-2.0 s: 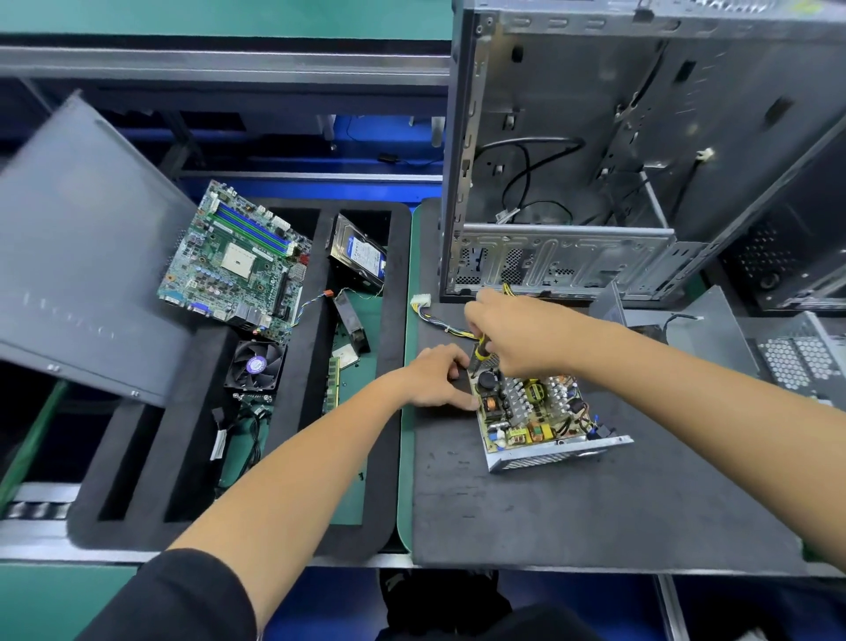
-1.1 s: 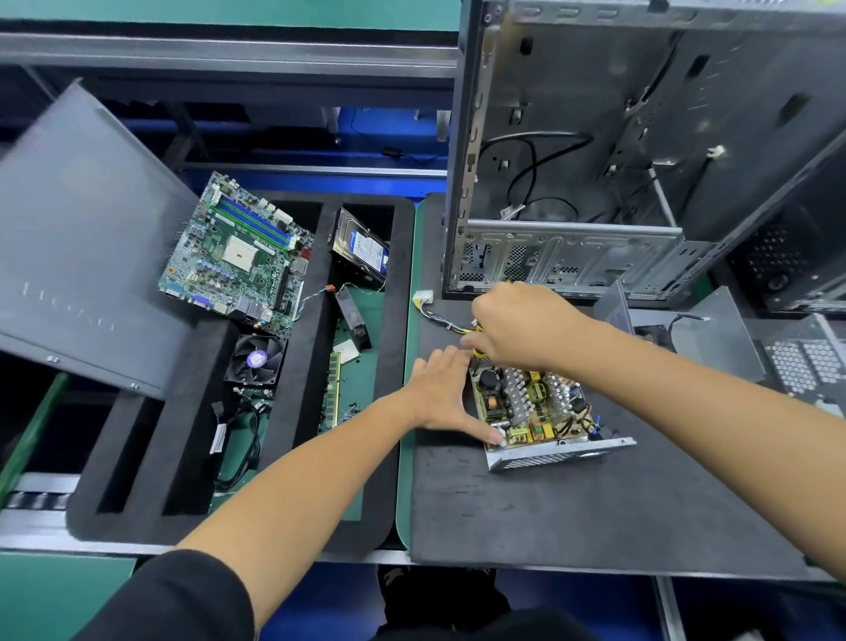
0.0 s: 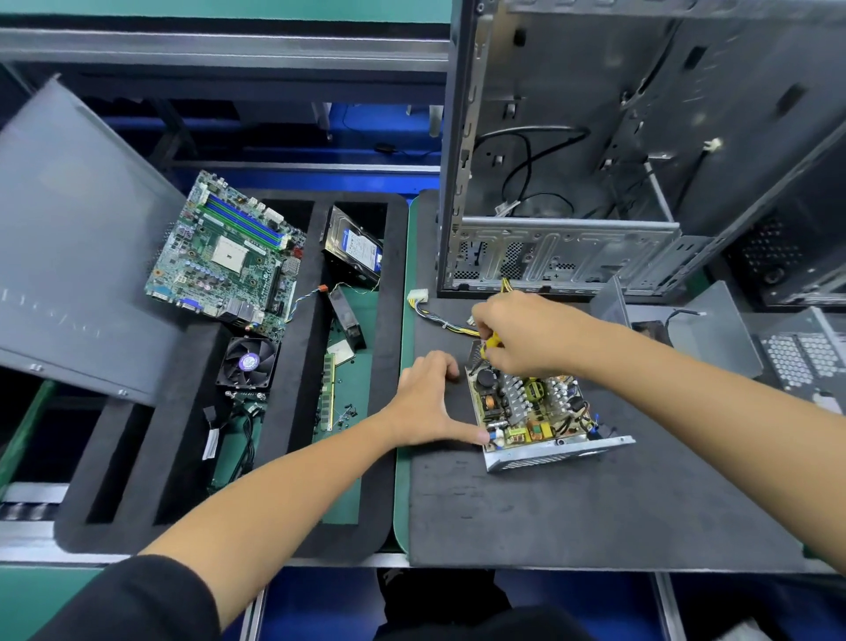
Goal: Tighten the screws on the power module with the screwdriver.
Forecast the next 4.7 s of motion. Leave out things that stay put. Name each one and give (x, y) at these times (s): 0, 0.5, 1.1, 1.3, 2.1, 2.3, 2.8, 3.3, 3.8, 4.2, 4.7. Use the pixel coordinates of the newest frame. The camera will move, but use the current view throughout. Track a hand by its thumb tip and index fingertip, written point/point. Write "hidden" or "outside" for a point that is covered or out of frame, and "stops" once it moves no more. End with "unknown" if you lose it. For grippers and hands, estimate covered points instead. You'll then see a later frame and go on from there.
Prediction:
yellow and black screwdriver: (490, 344) (507, 331) (511, 333) (505, 331) (497, 333) (496, 331) (496, 332) (489, 335) (487, 336) (486, 340) (476, 357)
left hand: (493, 435)/(458, 375) (510, 434)/(483, 366) (510, 427)/(487, 360) (512, 433)/(483, 366) (513, 424)/(485, 363) (512, 418)/(487, 360) (498, 423)/(474, 407) stops
right hand: (490, 344)/(487, 334) (507, 333)/(509, 325) (512, 334)/(512, 327) (507, 334)/(507, 327) (495, 338)/(498, 328) (496, 337)/(495, 326) (495, 336)/(495, 324) (493, 337)/(491, 328) (494, 338)/(495, 329) (494, 333)/(492, 331) (469, 327)/(490, 329)

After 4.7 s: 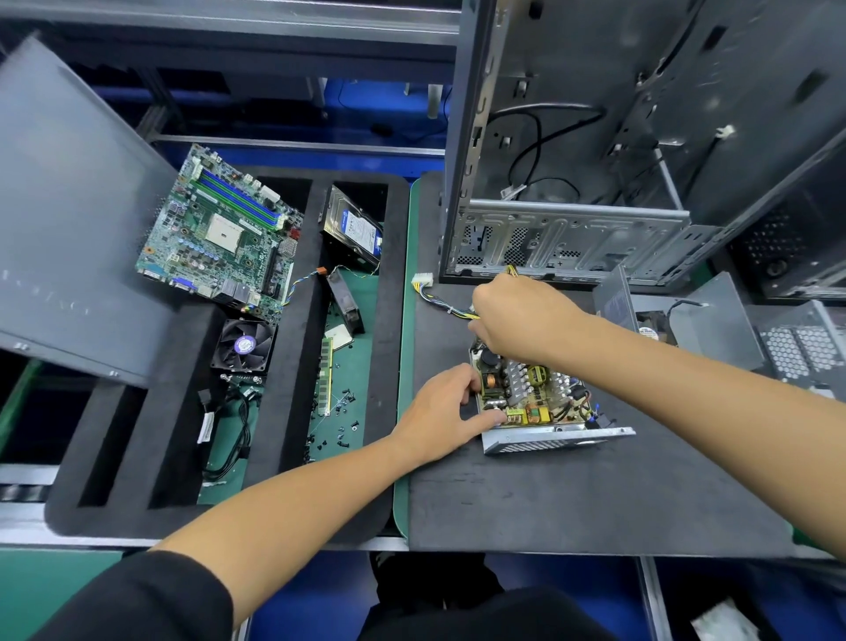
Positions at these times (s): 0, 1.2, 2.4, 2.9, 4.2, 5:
yellow and black screwdriver: (481, 344) (494, 322) (600, 272) (572, 337) (561, 335) (490, 274)
left hand: (504, 412)/(476, 391) (470, 364)/(457, 359) (471, 293)/(475, 318) (537, 304)/(535, 317) (541, 292)/(531, 316) (453, 316)/(446, 330)
right hand: (474, 313)/(497, 316) (496, 297)/(519, 306) (569, 232)/(599, 241) (560, 344)/(593, 345) (548, 347)/(578, 350) (470, 204)/(491, 257)

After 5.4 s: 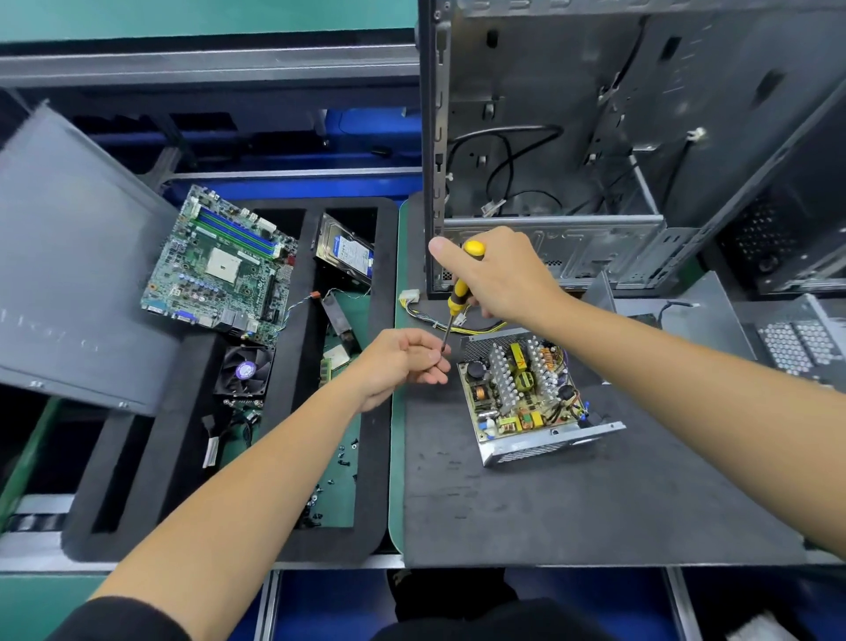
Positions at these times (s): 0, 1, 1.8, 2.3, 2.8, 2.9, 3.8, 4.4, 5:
yellow and black screwdriver: (457, 297) (459, 304) (467, 310) (472, 305) (475, 302) (477, 302) (468, 330) stops
left hand: (437, 356)/(444, 353) (444, 357)/(452, 356) (446, 364)/(449, 356) (446, 355)/(451, 352) (451, 350)/(460, 353) (453, 352)/(461, 351) (459, 374)/(448, 370) (466, 375)/(447, 371) (467, 376)/(448, 371)
right hand: (434, 239)/(473, 285) (440, 253)/(471, 290) (446, 258)/(483, 293) (457, 252)/(494, 289) (462, 255)/(492, 290) (462, 256)/(492, 289) (447, 305)/(472, 313) stops

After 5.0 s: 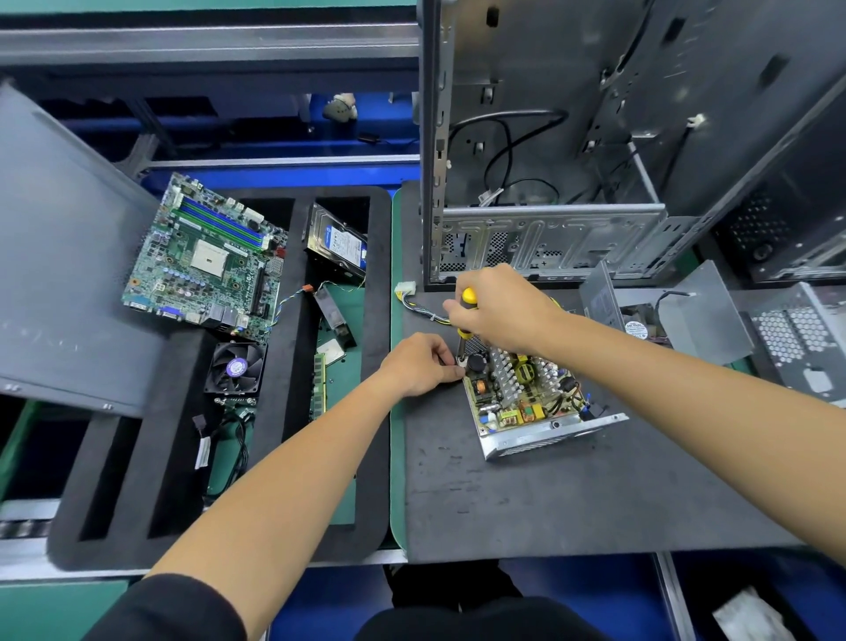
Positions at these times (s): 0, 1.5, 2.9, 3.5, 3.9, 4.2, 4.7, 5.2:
left hand: (466, 369)/(447, 365) (464, 367)/(445, 367) (496, 423)/(456, 351) stops
right hand: (449, 296)/(471, 307) (484, 338)/(470, 318) (471, 326)/(461, 313) (474, 335)/(466, 313) (454, 326)/(462, 306) (454, 323)/(469, 314) (470, 321)/(445, 309) (470, 327)/(450, 307)

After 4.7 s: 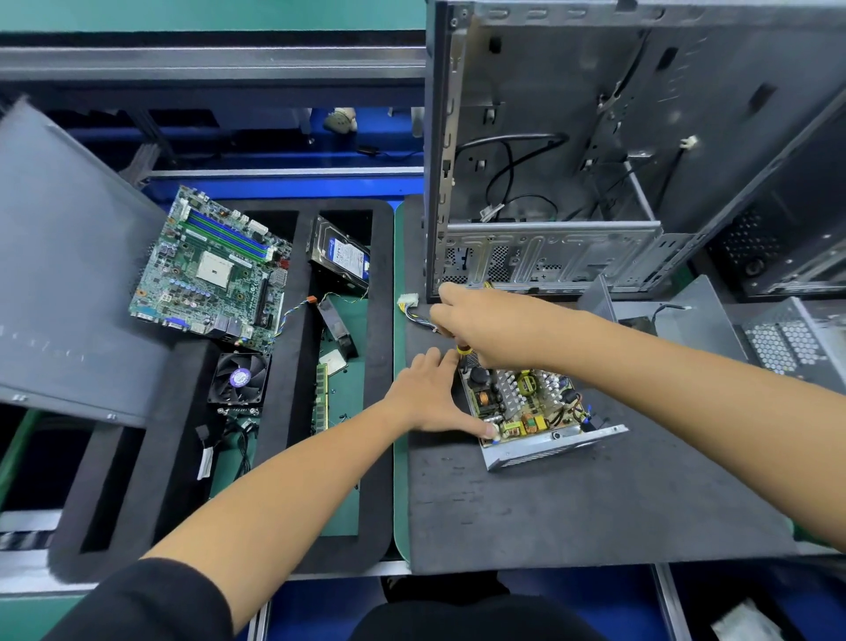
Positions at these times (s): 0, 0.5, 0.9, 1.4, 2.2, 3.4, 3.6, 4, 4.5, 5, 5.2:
yellow and black screwdriver: (464, 348) (464, 350) hidden hidden (461, 356) (355, 348) (358, 355) (357, 357) (366, 353) (398, 307) (475, 293)
left hand: (495, 431)/(459, 357) (496, 431)/(460, 358) (496, 432)/(461, 354) (497, 433)/(459, 359) (496, 433)/(458, 353) (324, 374)/(327, 378) (326, 367)/(333, 367) (330, 361)/(338, 360) (338, 366)/(335, 363) (394, 338)/(400, 342) (479, 340)/(489, 341)
right hand: (474, 334)/(450, 322) (474, 340)/(454, 319) (448, 334)/(455, 312) (449, 334)/(464, 319) (442, 335)/(459, 319) (326, 313)/(340, 314) (334, 325)/(344, 322) (332, 329)/(342, 325) (340, 325)/(352, 318) (366, 259)/(388, 259) (447, 237)/(468, 236)

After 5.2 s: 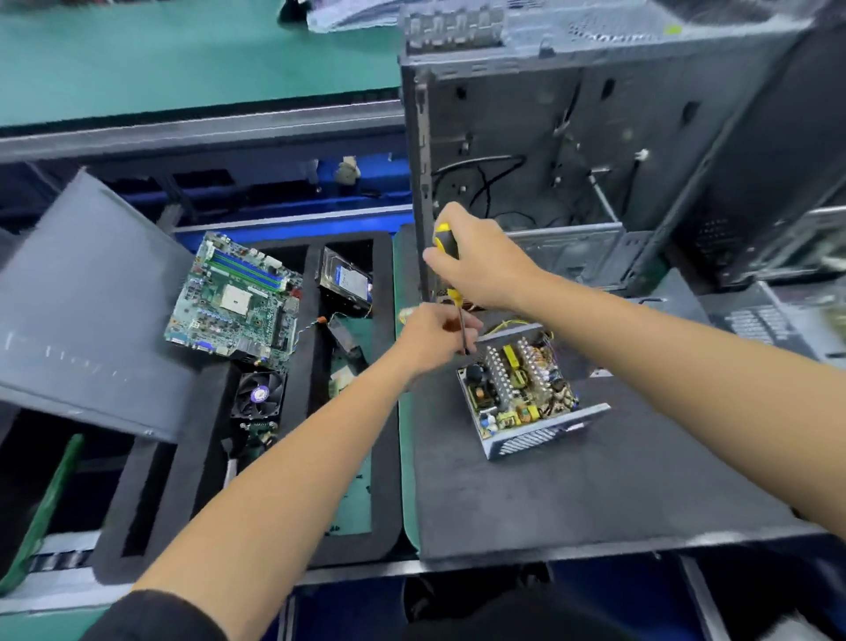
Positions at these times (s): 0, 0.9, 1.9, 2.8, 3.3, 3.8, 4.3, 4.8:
yellow and black screwdriver: (453, 288) (586, 252) (582, 256) (590, 253) (598, 263) (615, 271) (595, 275) (599, 275)
left hand: (467, 335)/(475, 334) (564, 306)/(563, 311) (563, 310)/(552, 311) (562, 309)/(560, 306) (568, 311)/(520, 319) (559, 320)/(549, 319) (568, 326)/(572, 316) (568, 334)/(565, 324)
right hand: (425, 242)/(443, 241) (570, 212)/(583, 206) (569, 221)/(599, 225) (579, 219)/(604, 224) (585, 232)/(601, 239) (598, 245)/(615, 248) (580, 251)/(597, 254) (585, 252)/(605, 253)

